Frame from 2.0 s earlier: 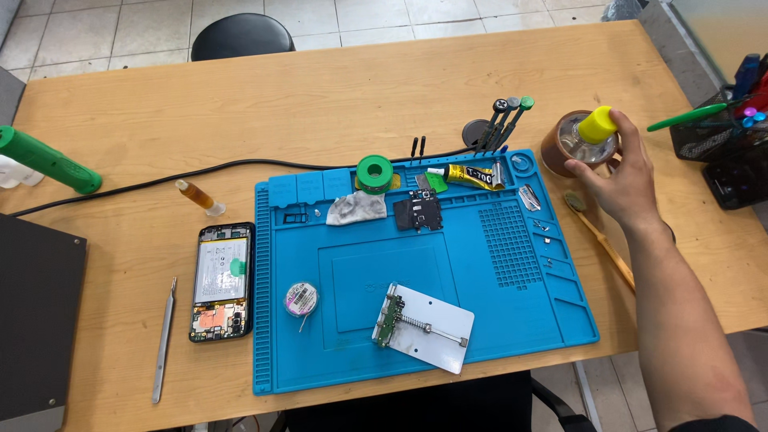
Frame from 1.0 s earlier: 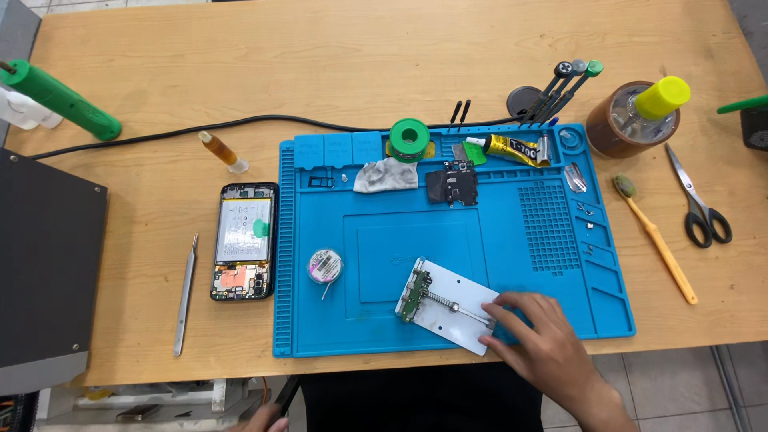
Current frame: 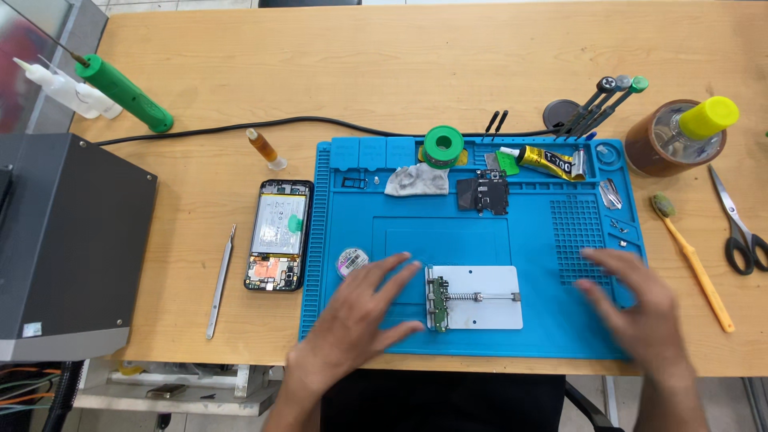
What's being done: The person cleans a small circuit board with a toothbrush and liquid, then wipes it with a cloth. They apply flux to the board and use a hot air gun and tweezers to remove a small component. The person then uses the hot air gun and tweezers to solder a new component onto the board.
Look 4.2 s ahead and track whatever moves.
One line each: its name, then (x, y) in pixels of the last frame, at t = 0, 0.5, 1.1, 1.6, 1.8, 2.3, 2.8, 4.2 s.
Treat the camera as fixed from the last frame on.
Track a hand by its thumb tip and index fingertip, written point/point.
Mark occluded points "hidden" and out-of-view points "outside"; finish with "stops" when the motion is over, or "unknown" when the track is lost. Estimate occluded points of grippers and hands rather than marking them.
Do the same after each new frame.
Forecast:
yellow toothbrush: (691, 258) (712, 251) (727, 105) (731, 129) outside (712, 206) outside outside
yellow bottle cap: (708, 118) (708, 118) (717, 138) (714, 151) (753, 132) (577, 242) stops
left hand: (423, 327)/(421, 263) (297, 284)/(282, 261) (289, 285)/(288, 271) (290, 284)/(291, 272) (291, 282)/(292, 272) (266, 274)/(272, 267) (267, 282)/(273, 269) (291, 283)/(291, 271)
right hand: (581, 289)/(583, 251) (739, 283)/(739, 271) (689, 160)/(739, 139) (695, 175)/(712, 146) (722, 157)/(759, 124) (710, 225)/(716, 232) outside outside

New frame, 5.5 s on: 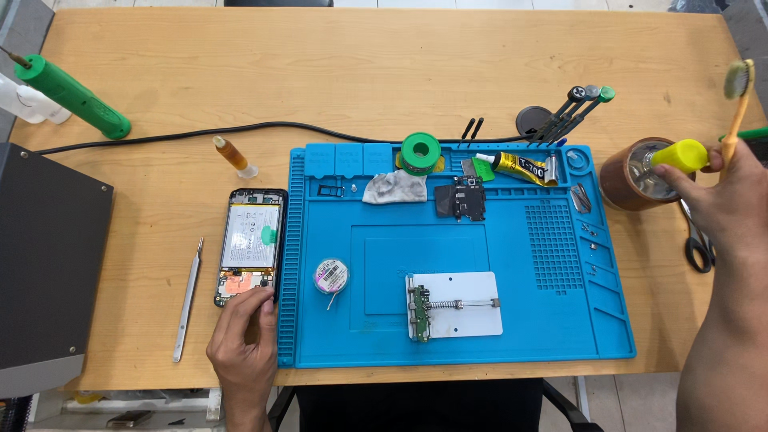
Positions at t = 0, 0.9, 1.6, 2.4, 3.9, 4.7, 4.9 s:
yellow toothbrush: (732, 132) (489, 292) (480, 296) (455, 266) (500, 304) (491, 310) (496, 312)
left hand: (270, 306)/(270, 290) (421, 349)/(408, 294) (429, 342)/(420, 280) (428, 342)/(419, 282) (454, 362)/(423, 283) stops
right hand: (659, 167)/(715, 170) (508, 294)/(497, 275) (498, 295)/(482, 277) (460, 272)/(450, 259) (515, 307)/(507, 289) (506, 312)/(497, 298) (511, 311)/(503, 299)

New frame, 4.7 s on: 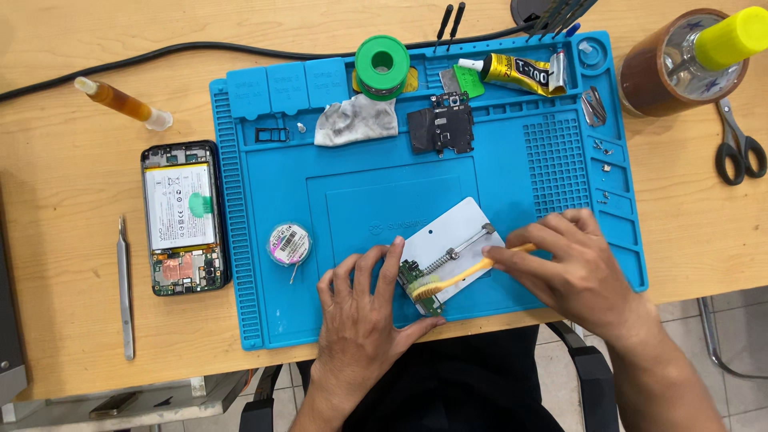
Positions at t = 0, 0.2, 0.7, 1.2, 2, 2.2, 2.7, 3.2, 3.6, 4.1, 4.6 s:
yellow toothbrush: (480, 265) (487, 267) (559, 208) (575, 197) (570, 198) stops
stained white cloth: (356, 121) (356, 121) (356, 121) (430, 280) (422, 292) (377, 283) (415, 276) (393, 282) (395, 279) (406, 271) (401, 281)
left hand: (441, 321)/(398, 242) (442, 320)/(398, 241) (359, 174)/(354, 142) (435, 298)/(441, 287) (401, 312)/(423, 288) (368, 303)/(377, 276) (406, 303)/(436, 279) (389, 308)/(409, 292) (385, 299)/(402, 279) (412, 300)/(434, 282) (405, 315)/(423, 294)
right hand: (498, 265)/(486, 251) (504, 263)/(494, 252) (569, 209)/(567, 195) (585, 200)/(581, 184) (579, 203)/(574, 187) stops

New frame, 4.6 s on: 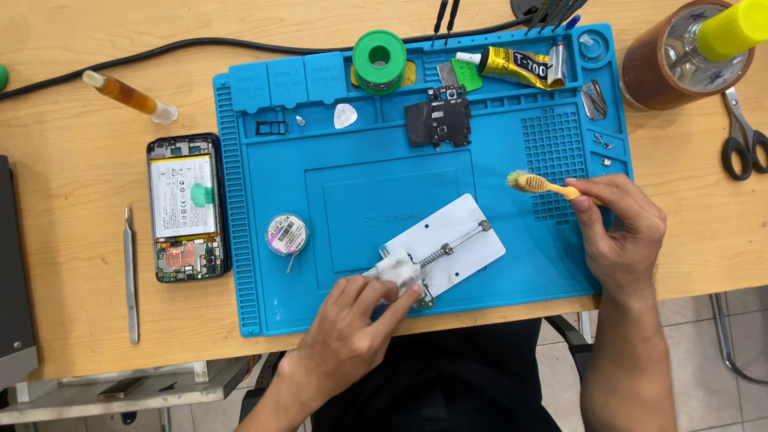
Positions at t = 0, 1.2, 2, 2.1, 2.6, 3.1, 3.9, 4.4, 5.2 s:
yellow toothbrush: (566, 191) (566, 190) (468, 193) (463, 191) (439, 192) (539, 174) (535, 172) (540, 168) (532, 178)
stained white cloth: (397, 272) (384, 249) (350, 276) (349, 274) (353, 270) (394, 254) (393, 249) (393, 250) (408, 281)
left hand: (400, 305)/(417, 284) (369, 262)/(394, 246) (346, 291)/(353, 268) (343, 288)/(350, 266) (354, 290)/(356, 263) (388, 281)/(408, 251) (379, 269)/(403, 246) (383, 273)/(400, 247) (395, 301)/(420, 284)
right hand: (573, 195)/(570, 182) (573, 195)/(570, 182) (468, 206)/(455, 194) (463, 210)/(445, 202) (449, 205)/(427, 197) (549, 171)/(544, 161) (547, 168)/(544, 155) (551, 163)/(549, 150) (543, 174)/(539, 162)

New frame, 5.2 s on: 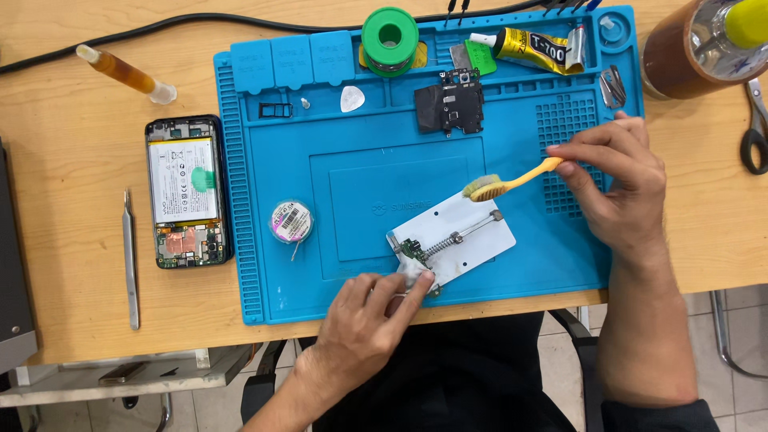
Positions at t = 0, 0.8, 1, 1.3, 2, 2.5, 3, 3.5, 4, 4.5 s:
metal clamp holder with green circuit board: (452, 240) (452, 240) (452, 240) (452, 240) (452, 240) (452, 240) (452, 240) (452, 240) (452, 240) (434, 239)
yellow toothbrush: (545, 167) (543, 163) (540, 163) (541, 163) (541, 163) (545, 159) (547, 160) (550, 158) (540, 146) (180, 270)
stained white cloth: (414, 271) (415, 274) (423, 275) (428, 276) (403, 259) (405, 266) (399, 240) (404, 255) (341, 148) (332, 161)
left hand: (400, 291)/(427, 274) (408, 294)/(417, 272) (407, 284)/(429, 265) (412, 280)/(432, 263) (380, 271)/(398, 247) (389, 277)/(403, 264) (390, 258)/(394, 236) (393, 274)/(416, 246) (344, 203)/(346, 163) (190, 272)/(226, 238)
right hand: (556, 163)/(553, 150) (552, 161)/(550, 146) (550, 162)/(548, 147) (553, 161)/(549, 148) (555, 161)/(552, 146) (556, 158)/(554, 143) (557, 159)/(556, 143) (562, 155)/(560, 141) (556, 147)/(546, 133) (400, 268)/(386, 222)

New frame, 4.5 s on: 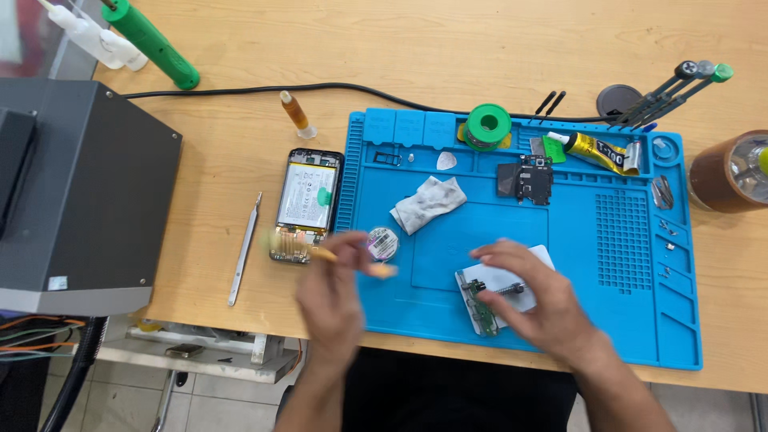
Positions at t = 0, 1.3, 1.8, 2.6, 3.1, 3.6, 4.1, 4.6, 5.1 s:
metal clamp holder with green circuit board: (504, 288) (517, 295) stops
yellow toothbrush: (326, 254) (279, 203) stops
small round solder wick spool: (382, 244) (382, 244) (279, 231) (197, 239) stops
amber flux syringe: (296, 114) (296, 114) (296, 114) (296, 114) (296, 114) (281, 101) (244, 249) (416, 364) (435, 314)
slim metal scalpel: (245, 250) (245, 250) (245, 250) (245, 250) (245, 250) (252, 243) (259, 237) (451, 345) (596, 398)
left hand: (344, 254)/(366, 239) (369, 256)/(362, 228) (304, 243)/(265, 208) (274, 254)/(264, 260) (243, 235)/(237, 229) (295, 100)/(294, 105) (256, 253)/(246, 253) (423, 369)/(427, 352) (435, 315)/(449, 292)
right hand: (480, 300)/(479, 257) (562, 306)/(569, 272) (579, 301)/(577, 274) (574, 300)/(570, 275) (574, 299)/(570, 275) (579, 294)/(572, 272) (579, 294)/(575, 270) (494, 389)/(482, 330) (635, 429)/(600, 389)

